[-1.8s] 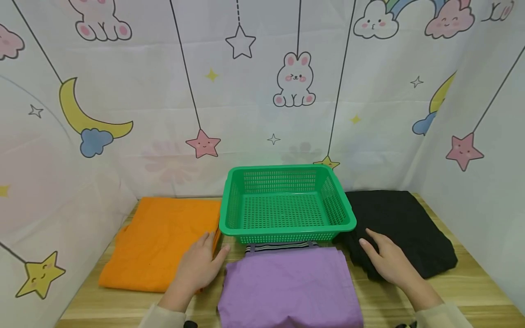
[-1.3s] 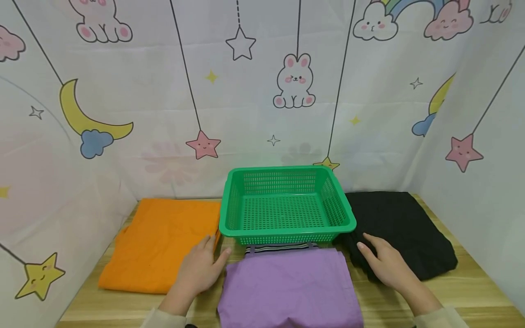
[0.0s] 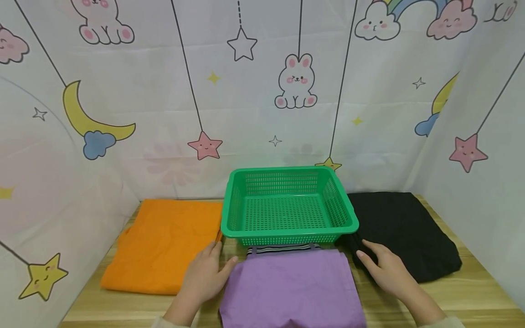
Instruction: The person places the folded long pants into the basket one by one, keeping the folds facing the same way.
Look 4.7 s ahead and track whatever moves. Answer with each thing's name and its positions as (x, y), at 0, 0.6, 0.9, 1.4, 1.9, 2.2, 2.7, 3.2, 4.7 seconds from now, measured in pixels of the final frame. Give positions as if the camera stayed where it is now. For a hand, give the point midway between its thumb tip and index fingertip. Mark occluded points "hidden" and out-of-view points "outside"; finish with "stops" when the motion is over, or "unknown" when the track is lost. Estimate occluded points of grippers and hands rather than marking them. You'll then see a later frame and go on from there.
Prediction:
left hand: (225, 247) (227, 251) (229, 253) (234, 259) (236, 265) (235, 267) (233, 264) (236, 265) (249, 273)

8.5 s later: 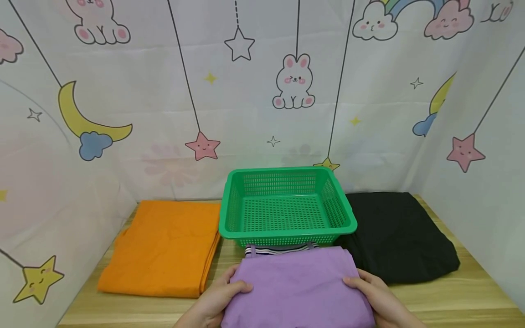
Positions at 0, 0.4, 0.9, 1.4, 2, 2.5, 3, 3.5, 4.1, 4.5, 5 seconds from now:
right hand: (337, 271) (338, 271) (339, 271) (340, 270) (341, 271) (342, 271) (343, 270) (344, 268) (346, 268) (348, 271) (351, 273)

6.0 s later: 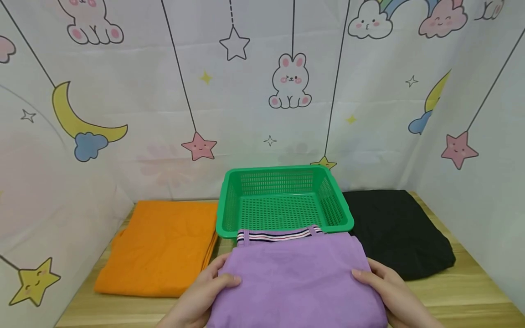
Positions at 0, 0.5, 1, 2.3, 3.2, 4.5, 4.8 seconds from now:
folded purple pants: (296, 282) (295, 278) (294, 274) (292, 267) (291, 264) (291, 255) (292, 250)
left hand: (238, 263) (237, 259) (238, 256) (237, 249) (233, 244) (237, 245) (238, 241)
right hand: (345, 260) (343, 256) (341, 254) (336, 247) (336, 241) (337, 233) (337, 229)

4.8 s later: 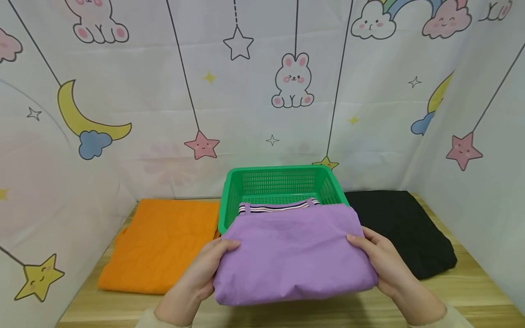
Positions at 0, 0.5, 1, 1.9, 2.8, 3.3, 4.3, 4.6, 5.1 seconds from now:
folded purple pants: (294, 249) (294, 246) (293, 241) (293, 236) (292, 233) (291, 232) (290, 229) stops
left hand: (240, 239) (240, 237) (239, 228) (239, 223) (238, 220) (237, 219) (236, 215) stops

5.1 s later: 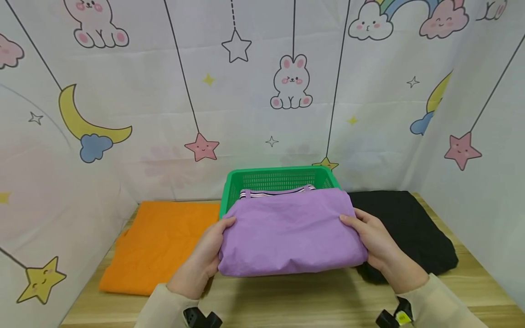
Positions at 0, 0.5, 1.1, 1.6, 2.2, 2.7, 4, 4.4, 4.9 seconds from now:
folded purple pants: (290, 228) (290, 228) (289, 226) (289, 224) (288, 222) (289, 220) (287, 213) stops
left hand: (236, 216) (236, 215) (236, 213) (236, 212) (236, 210) (237, 208) (236, 202) stops

